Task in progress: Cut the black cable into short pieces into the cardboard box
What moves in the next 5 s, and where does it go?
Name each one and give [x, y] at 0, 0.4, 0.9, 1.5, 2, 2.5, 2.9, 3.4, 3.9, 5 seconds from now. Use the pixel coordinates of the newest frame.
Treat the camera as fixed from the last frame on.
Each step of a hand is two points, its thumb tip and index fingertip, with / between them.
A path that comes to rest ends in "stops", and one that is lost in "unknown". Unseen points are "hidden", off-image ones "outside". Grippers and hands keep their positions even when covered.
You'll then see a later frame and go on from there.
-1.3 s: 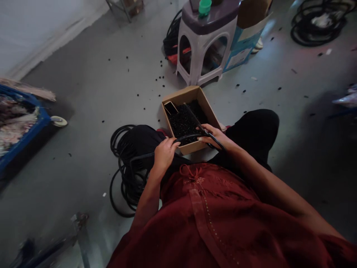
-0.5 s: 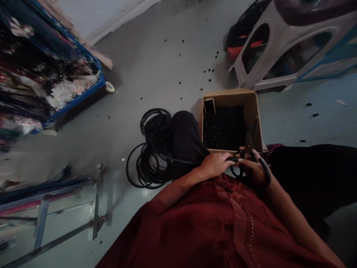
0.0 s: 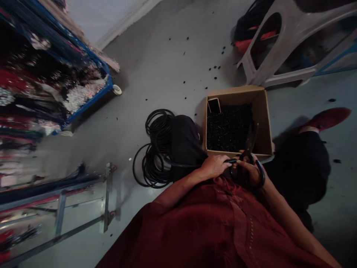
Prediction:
black cable: [231, 161] [228, 169] [229, 157] [226, 145] [220, 153] [215, 150] [215, 152] [221, 156] [223, 155] [237, 167]
large black scissors: [249, 153] [245, 162] [248, 159] [246, 158] [246, 156] [240, 141] [227, 144] [226, 158] [255, 166] [255, 176]
brown cardboard box of cable pieces: [236, 124] [236, 124] [236, 124] [236, 124] [236, 124] [231, 116] [232, 118] [232, 138] [238, 139] [238, 139]
left hand: [231, 164]/[231, 161] [230, 173]/[229, 169] [232, 159]/[233, 156] [226, 147]/[226, 144] [221, 156]/[222, 153] [215, 152]/[218, 149] [215, 155]/[218, 151] [220, 160]/[224, 155] [225, 157]/[225, 153] [244, 170]/[244, 164]
right hand: [237, 161]/[241, 153] [236, 171]/[238, 161] [241, 164]/[241, 160] [247, 160]/[239, 161] [242, 155]/[240, 160] [233, 141]/[237, 141] [227, 150]/[230, 147] [222, 159]/[224, 159] [247, 173]/[246, 167] [247, 192]/[251, 173]

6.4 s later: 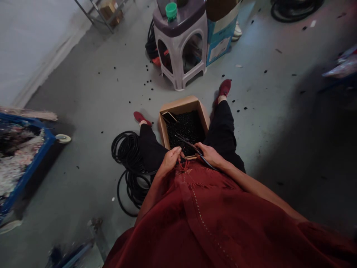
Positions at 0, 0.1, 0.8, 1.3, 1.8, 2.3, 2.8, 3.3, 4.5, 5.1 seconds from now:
black cable: [181, 150] [181, 150] [182, 148] [183, 150] [179, 147] [173, 137] [174, 135] [175, 138] [173, 145] [171, 142]
large black scissors: [193, 147] [193, 147] [193, 147] [194, 149] [198, 145] [193, 143] [188, 142] [187, 142] [188, 141] [189, 139]
left hand: [182, 148]/[185, 153] [181, 148]/[186, 154] [183, 150]/[184, 147] [183, 153]/[184, 151] [181, 150]/[181, 146] [174, 140]/[175, 135] [175, 138]/[176, 133] [177, 140]/[178, 135] [172, 151]/[174, 148] [169, 147]/[170, 145]
right hand: [197, 155]/[194, 149] [197, 155]/[193, 149] [193, 156]/[194, 150] [198, 156]/[198, 153] [198, 152]/[198, 149] [193, 152]/[193, 146] [187, 152]/[186, 144] [185, 152]/[186, 143] [189, 149]/[189, 145] [187, 148]/[187, 141]

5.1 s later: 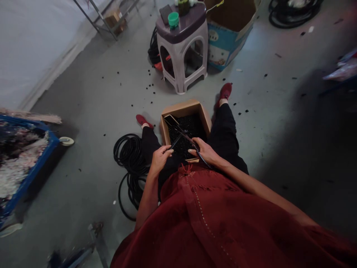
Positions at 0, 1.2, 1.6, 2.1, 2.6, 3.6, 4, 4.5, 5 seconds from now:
left hand: [172, 150]/[173, 147] [172, 153]/[174, 153] [173, 153]/[175, 154] [173, 155]/[173, 152] [168, 147]/[170, 145] [172, 146]/[173, 143] [173, 147]/[175, 144] stops
right hand: [190, 151]/[190, 143] [191, 152]/[191, 147] [194, 153]/[193, 149] [195, 152]/[196, 150] [194, 151]/[194, 149] [189, 152]/[189, 148] [188, 151]/[189, 148] [189, 151]/[190, 147] [193, 152]/[193, 149]

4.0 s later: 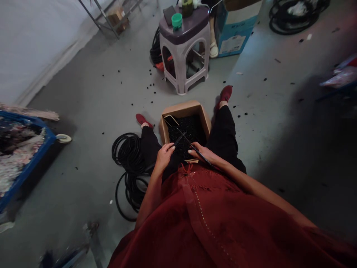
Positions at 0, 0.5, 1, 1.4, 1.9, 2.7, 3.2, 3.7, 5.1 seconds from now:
black cable: [177, 141] [177, 144] [177, 145] [178, 150] [180, 151] [184, 155] [173, 143] [172, 137] [176, 143]
large black scissors: [191, 145] [191, 144] [192, 145] [192, 147] [194, 148] [197, 153] [196, 145] [191, 147] [187, 144]
left hand: [173, 147]/[175, 144] [174, 148]/[175, 145] [175, 149]/[177, 146] [176, 149]/[180, 152] [180, 153]/[182, 152] [184, 158]/[184, 160] [175, 148]/[175, 142] [172, 143]/[172, 136] [175, 147]/[176, 140]
right hand: [189, 151]/[189, 148] [189, 152]/[190, 147] [193, 152]/[193, 149] [193, 154]/[193, 149] [192, 156]/[194, 152] [201, 159]/[201, 156] [196, 154]/[195, 150] [190, 155]/[189, 149] [185, 154]/[186, 145]

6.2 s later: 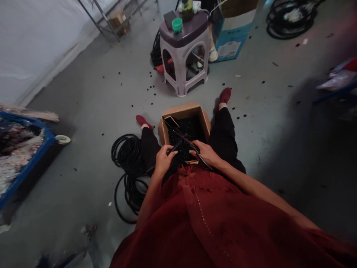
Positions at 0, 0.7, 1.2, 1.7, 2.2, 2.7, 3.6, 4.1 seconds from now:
large black scissors: [191, 144] [191, 142] [190, 142] [191, 144] [194, 148] [203, 147] [192, 149] [190, 147]
right hand: [191, 152]/[191, 148] [189, 153]/[189, 143] [189, 153]/[189, 142] [192, 152]/[192, 143] [196, 154]/[196, 150] [200, 153]/[200, 150] [190, 156]/[190, 153] [188, 153]/[189, 153]

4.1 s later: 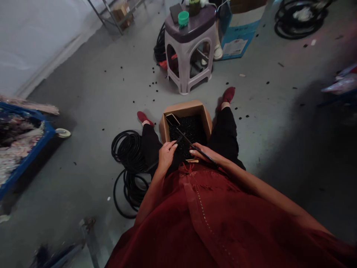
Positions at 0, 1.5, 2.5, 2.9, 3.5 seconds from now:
black cable: [178, 141] [179, 149] [182, 156] [185, 154] [173, 141]
large black scissors: [192, 145] [193, 146] [198, 150] [199, 151] [199, 145]
left hand: [176, 144]/[178, 142] [177, 151]/[179, 155] [183, 158]/[185, 160] [184, 159]/[184, 163] [173, 147]/[173, 142]
right hand: [190, 151]/[191, 151] [194, 154]/[194, 150] [199, 156]/[201, 153] [203, 158]/[204, 155] [198, 152]/[198, 149]

